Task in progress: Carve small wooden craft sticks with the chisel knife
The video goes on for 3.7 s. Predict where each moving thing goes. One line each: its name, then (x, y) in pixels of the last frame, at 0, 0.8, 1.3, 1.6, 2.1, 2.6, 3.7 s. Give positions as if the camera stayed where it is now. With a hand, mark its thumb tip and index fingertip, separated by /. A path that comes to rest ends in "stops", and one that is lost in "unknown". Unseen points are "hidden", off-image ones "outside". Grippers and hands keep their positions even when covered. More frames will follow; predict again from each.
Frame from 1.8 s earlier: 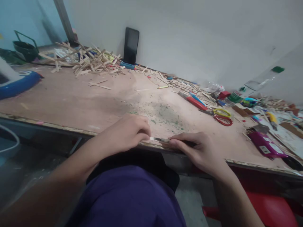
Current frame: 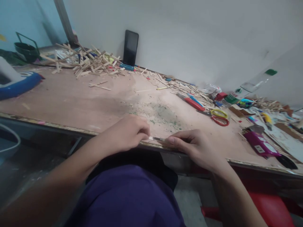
right hand: (162, 139)/(166, 145) (161, 140)/(163, 143) (162, 140)/(163, 143) (162, 139)/(164, 143) (164, 139)/(165, 140) (161, 140)/(163, 140) (161, 139)/(162, 141)

